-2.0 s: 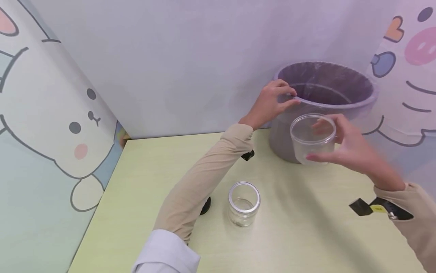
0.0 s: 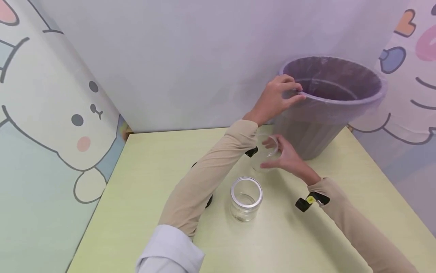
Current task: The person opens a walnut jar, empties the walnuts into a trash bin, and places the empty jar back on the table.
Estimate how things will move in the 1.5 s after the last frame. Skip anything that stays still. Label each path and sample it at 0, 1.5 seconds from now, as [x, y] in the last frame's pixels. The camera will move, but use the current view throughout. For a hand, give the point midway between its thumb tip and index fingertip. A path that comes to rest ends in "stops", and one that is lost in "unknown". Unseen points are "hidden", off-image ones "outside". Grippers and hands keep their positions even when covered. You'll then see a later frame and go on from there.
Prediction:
clear plastic jar: [264, 152] [242, 168]
right hand: [266, 153] [244, 163]

